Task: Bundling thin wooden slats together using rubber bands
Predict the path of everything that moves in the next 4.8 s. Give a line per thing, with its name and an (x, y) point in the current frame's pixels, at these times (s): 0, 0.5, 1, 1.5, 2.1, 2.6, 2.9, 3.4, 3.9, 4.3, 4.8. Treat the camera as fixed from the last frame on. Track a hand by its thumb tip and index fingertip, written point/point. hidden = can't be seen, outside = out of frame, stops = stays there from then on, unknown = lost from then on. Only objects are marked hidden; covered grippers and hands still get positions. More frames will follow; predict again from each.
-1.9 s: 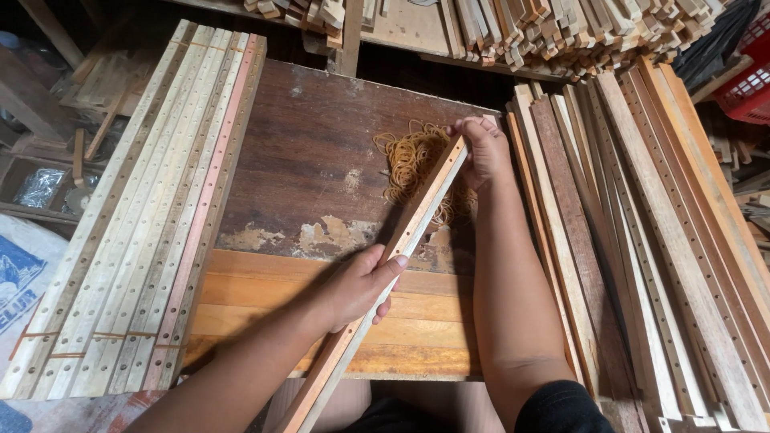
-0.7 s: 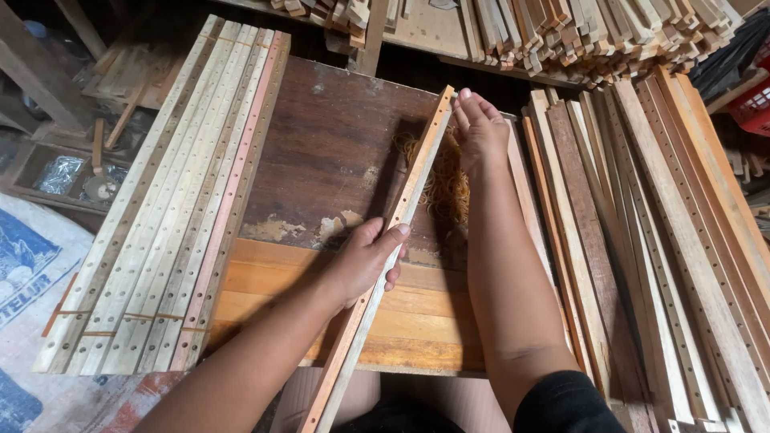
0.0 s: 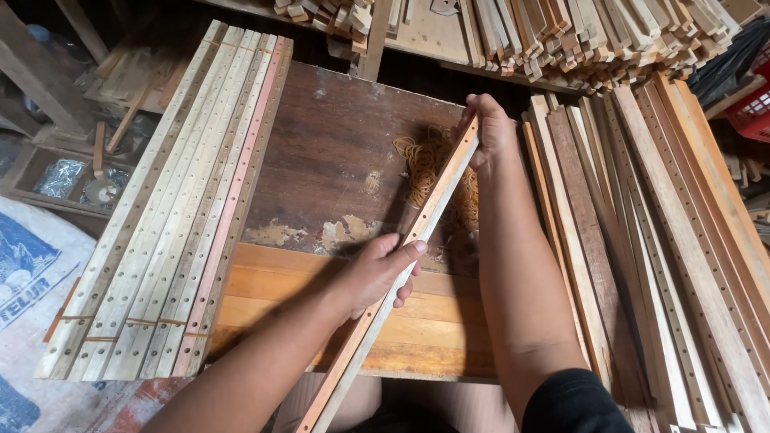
pair of drilled slats, orange and pale: (385, 286) (390, 274) (390, 281) (394, 280) (395, 275) (393, 274) (392, 274) (384, 281) (352, 173) (368, 187) (385, 193)
left hand: (421, 240)/(414, 261) (418, 235)/(412, 250) (421, 244)/(413, 257) (422, 245)/(412, 258) (420, 243)/(412, 256) (420, 243)/(412, 255) (419, 243)/(411, 255) (417, 235)/(412, 248) (345, 213)/(386, 196) (374, 195)/(356, 187) (386, 178)/(368, 163)
right hand: (470, 99)/(476, 113) (461, 107)/(442, 110) (483, 104)/(466, 112) (482, 109)/(465, 113) (478, 113)/(455, 120) (477, 118)/(472, 117) (475, 113)/(468, 113) (458, 200)/(407, 165) (472, 208)/(473, 181) (436, 257)/(468, 260) (432, 270)/(429, 278)

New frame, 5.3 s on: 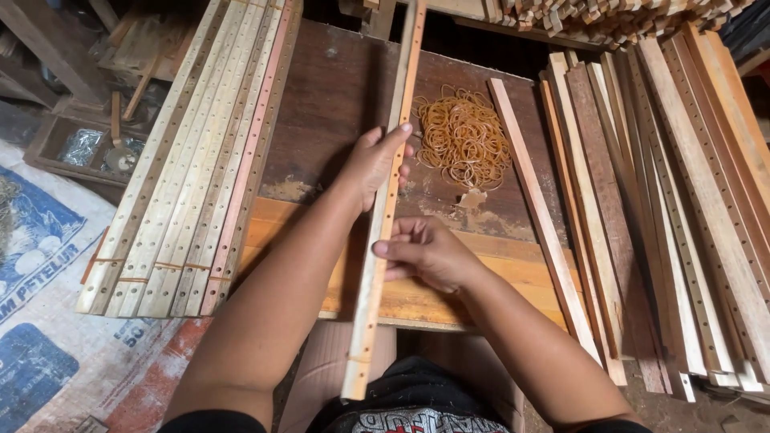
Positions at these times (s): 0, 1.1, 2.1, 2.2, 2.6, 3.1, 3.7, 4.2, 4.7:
pair of drilled slats, orange and pale: (389, 180) (387, 207) (389, 234) (387, 233) (380, 205) (374, 196) (382, 214) (382, 221) (387, 212)
tan rubber band: hidden (486, 84) (477, 67) (463, 68) (459, 48) (435, 44) (449, 52) (443, 63) (453, 56)
left hand: (409, 125)/(402, 136) (421, 152)/(415, 168) (430, 149)/(430, 179) (421, 142)/(426, 173) (403, 124)/(414, 154) (392, 117)/(406, 146) (407, 133)/(420, 155) (411, 129)/(417, 159) (414, 134)/(419, 164)
right hand: (381, 245)/(380, 244) (489, 85)/(485, 84) (475, 54)/(478, 52) (462, 54)/(465, 52) (483, 27)/(476, 64) (457, 53)/(483, 45) (450, 30)/(452, 22) (451, 34)/(431, 41) (461, 41)/(440, 45)

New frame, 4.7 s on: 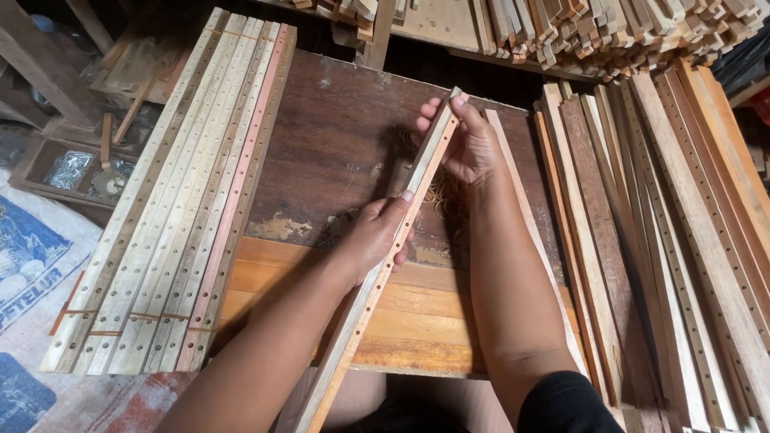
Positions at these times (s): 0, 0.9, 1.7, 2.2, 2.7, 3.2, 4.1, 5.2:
pair of drilled slats, orange and pale: (380, 265) (377, 247) (254, 194) (249, 185) (240, 189) (263, 192) stops
plain pinkish wooden slat: (539, 247) (539, 247) (539, 247) (539, 247) (539, 247) (539, 247) (495, 205) (448, 226)
tan rubber band: hidden hidden (233, 330) (228, 327) (216, 333) stops
left hand: (409, 192)/(414, 219) (385, 295)/(360, 223) (236, 343)/(210, 327) (229, 323)/(205, 311) (223, 324)/(201, 313) (427, 217)/(415, 182) (481, 219)/(473, 206) (455, 196)/(462, 216)
right hand: (459, 96)/(438, 97) (422, 105)/(421, 117) (273, 92)/(285, 81) (265, 88)/(284, 80) (254, 91)/(279, 75) (332, 141)/(329, 117) (483, 198)/(489, 189) (617, 207)/(617, 212)

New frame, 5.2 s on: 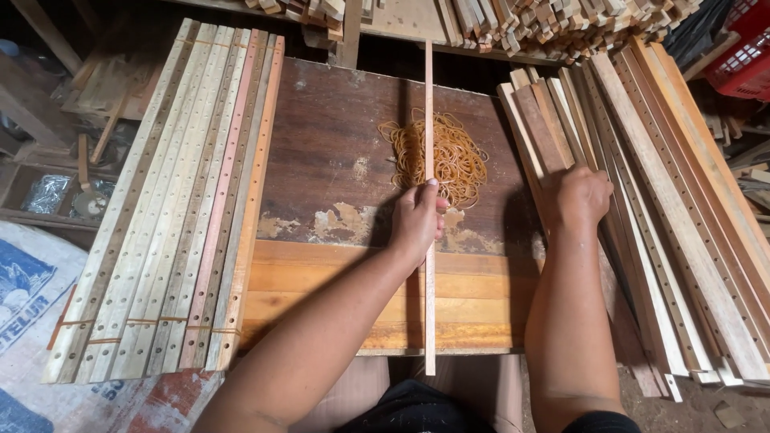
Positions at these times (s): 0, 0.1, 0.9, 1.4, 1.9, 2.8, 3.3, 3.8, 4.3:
plain pinkish wooden slat: (430, 210) (429, 210) (429, 211) (418, 204) (419, 206) (415, 202) (414, 200) (402, 183) (403, 191)
plain brown wooden slat: (577, 210) (570, 207) (458, 207) (426, 201) (429, 206) (427, 201) (425, 200) (414, 184) (415, 192)
left hand: (433, 181)/(443, 200) (433, 182)/(441, 198) (426, 188)/(429, 196) (418, 174)/(422, 183) (424, 178)/(424, 186) (431, 170)/(432, 188) (428, 165)/(428, 186) (408, 158)/(412, 178) (408, 159)/(412, 179)
right hand: (586, 178)/(587, 183) (581, 178)/(587, 180) (449, 143)/(452, 151) (423, 131)/(421, 138) (421, 134)/(422, 136) (430, 127)/(424, 131) (430, 131)/(424, 135) (409, 314)/(404, 288) (407, 319)/(401, 293)

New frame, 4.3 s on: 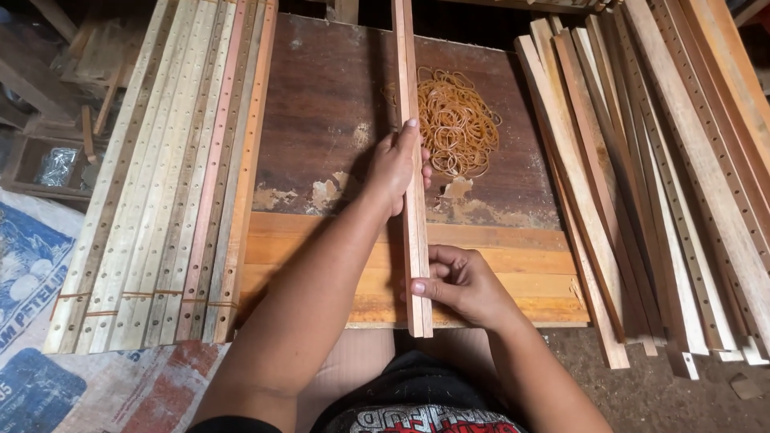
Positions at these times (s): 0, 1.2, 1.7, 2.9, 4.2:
plain pinkish wooden slat: (409, 154) (410, 152) (398, 157) (411, 170) (410, 178)
plain brown wooden slat: (417, 154) (419, 152) (405, 157) (420, 170) (419, 180)
tan rubber band: hidden hidden hidden (488, 78) outside
left hand: (413, 118)/(419, 140) (400, 119)/(419, 137) (392, 110)/(417, 126) (412, 115)/(431, 136) (429, 124)/(440, 153)
right hand: (409, 290)/(404, 262) (412, 283)/(408, 250) (398, 294)/(419, 228) (499, 75)/(498, 49) outside

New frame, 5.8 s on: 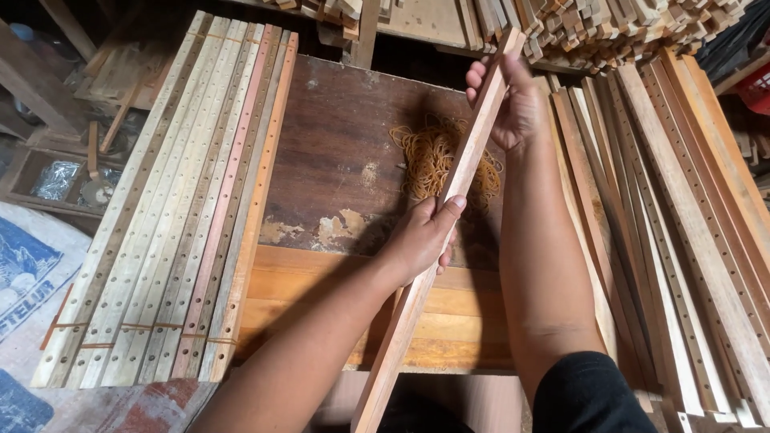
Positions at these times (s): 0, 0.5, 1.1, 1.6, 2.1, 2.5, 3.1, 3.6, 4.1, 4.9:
plain pinkish wooden slat: (430, 235) (425, 241) (406, 227) (409, 231) (417, 212) (393, 191) (251, 396) (286, 418) (339, 401) (351, 315)
plain brown wooden slat: (438, 238) (433, 243) (415, 227) (418, 231) (426, 210) (403, 186) (251, 386) (293, 426) (347, 406) (360, 318)
tan rubber band: (507, 55) (476, 68) (433, 64) (434, 71) hidden hidden hidden hidden hidden hidden
tan rubber band: hidden hidden (483, 159) (491, 168) hidden hidden hidden hidden (452, 206) (445, 142)
left hand: (459, 201)/(458, 219) (446, 196)/(450, 218) (411, 176)/(425, 192) (415, 181)/(429, 193) (406, 169)/(429, 198) (398, 187)/(415, 187) (421, 324)/(387, 345) (394, 330)/(373, 342) (405, 295)/(390, 326) (400, 207)/(409, 236)
right hand: (510, 49)/(488, 57) (479, 91)/(464, 111) (479, 162)/(479, 156) (492, 161)/(488, 153) (448, 317)/(442, 314) (465, 321)/(467, 308) (436, 371)/(431, 346) (461, 302)/(467, 222) (442, 190)/(445, 194) (454, 131)/(452, 111)

